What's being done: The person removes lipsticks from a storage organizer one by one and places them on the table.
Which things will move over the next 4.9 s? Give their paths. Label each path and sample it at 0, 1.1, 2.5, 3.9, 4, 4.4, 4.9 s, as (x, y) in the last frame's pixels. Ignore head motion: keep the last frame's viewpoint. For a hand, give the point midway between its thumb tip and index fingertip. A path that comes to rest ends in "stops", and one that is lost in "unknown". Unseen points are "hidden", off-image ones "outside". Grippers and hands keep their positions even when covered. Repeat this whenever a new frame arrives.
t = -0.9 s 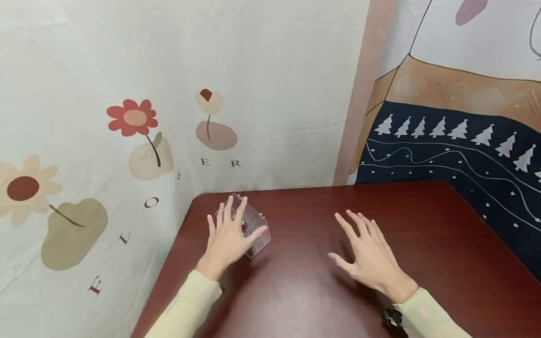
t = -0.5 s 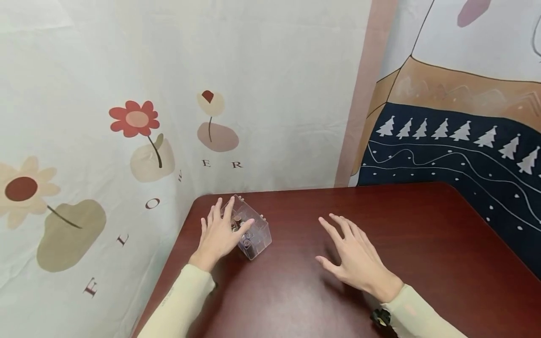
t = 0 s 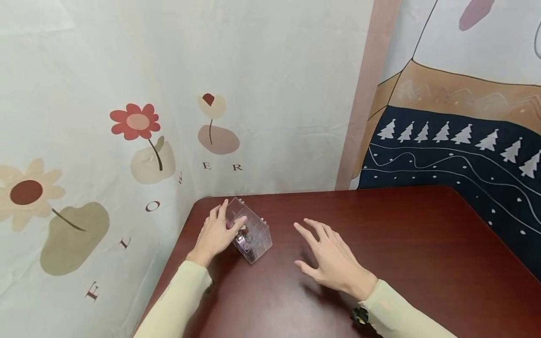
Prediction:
clear plastic lipstick organizer: (250, 231) (251, 233) (270, 244) (307, 246) (309, 246) (316, 245) (318, 245)
square rose-gold lipstick: hidden hidden (263, 242) (302, 245) (304, 244) (311, 244) (313, 244)
round silver lipstick: hidden hidden (271, 245) (311, 245) (313, 245) (320, 245) (322, 244)
black lipstick: hidden hidden (291, 259) (335, 255) (337, 256) (344, 256) (347, 256)
left hand: (228, 208) (231, 212) (246, 233) (276, 243) (279, 243) (286, 243) (287, 243)
right hand: (288, 243) (255, 242) (281, 244) (321, 238) (324, 239) (332, 239) (333, 238)

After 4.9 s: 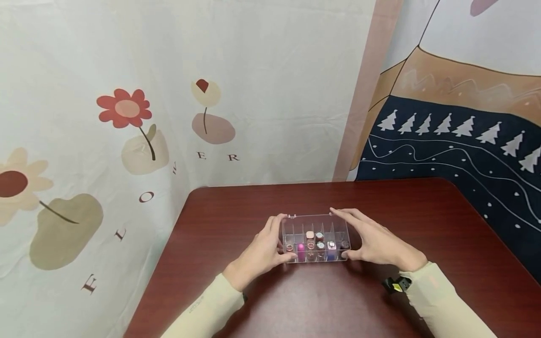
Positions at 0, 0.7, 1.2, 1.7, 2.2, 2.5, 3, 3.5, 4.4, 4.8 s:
square rose-gold lipstick: (310, 238) (311, 238) (311, 238) (311, 238) (311, 238) (311, 238) (311, 237) (311, 232) (324, 212) (333, 206)
right hand: (330, 232) (320, 227) (310, 229) (305, 231) (303, 237) (303, 238) (303, 238) (304, 230) (318, 208) (327, 202)

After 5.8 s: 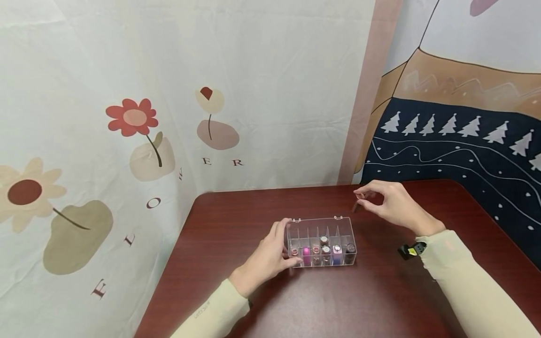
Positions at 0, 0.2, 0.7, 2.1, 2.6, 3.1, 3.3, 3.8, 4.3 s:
square rose-gold lipstick: (357, 204) (359, 206) (363, 214) stops
right hand: (352, 199) (353, 202) (356, 209) (356, 212) (356, 211) (350, 215) (346, 217) (335, 225) (325, 234)

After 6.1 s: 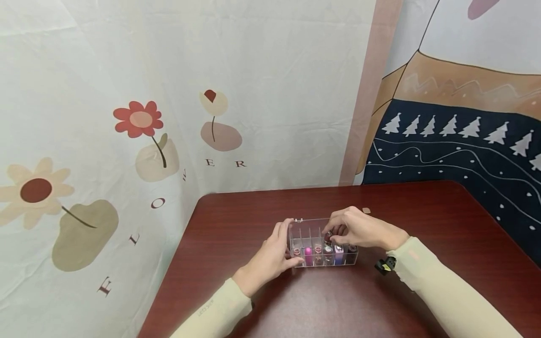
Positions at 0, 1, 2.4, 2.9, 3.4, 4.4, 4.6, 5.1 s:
round silver lipstick: (327, 238) (328, 234) (331, 224) (334, 222) (337, 216) (361, 208) (366, 208) (376, 206)
right hand: (321, 238) (323, 233) (328, 222) (331, 220) (335, 215) (356, 204) (361, 203) (371, 202)

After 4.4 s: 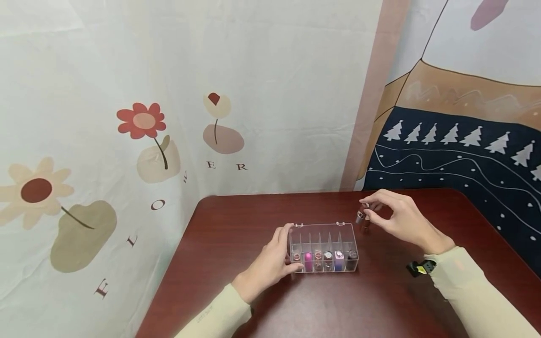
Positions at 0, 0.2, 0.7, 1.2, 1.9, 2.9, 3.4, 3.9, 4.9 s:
round silver lipstick: (362, 214) (367, 213) (376, 212) (381, 214) (379, 220) stops
right hand: (357, 210) (362, 208) (372, 208) (376, 208) (373, 215) (371, 220) stops

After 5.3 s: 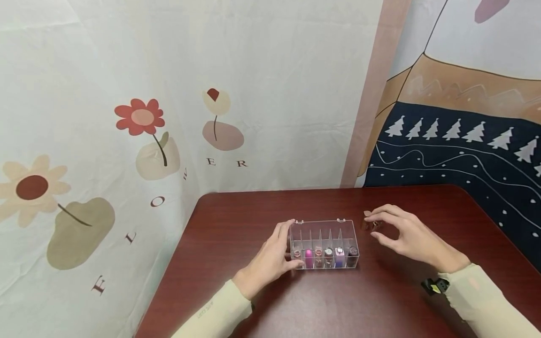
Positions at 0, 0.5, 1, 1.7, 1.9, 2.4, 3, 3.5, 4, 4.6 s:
black lipstick: (352, 256) (352, 256) (352, 256) (352, 256) (352, 255) (352, 255) (352, 248) (355, 237) (354, 234) (370, 224)
right hand: (363, 229) (353, 242) (349, 249) (345, 254) (345, 255) (345, 254) (345, 244) (349, 234) (356, 230) (374, 217)

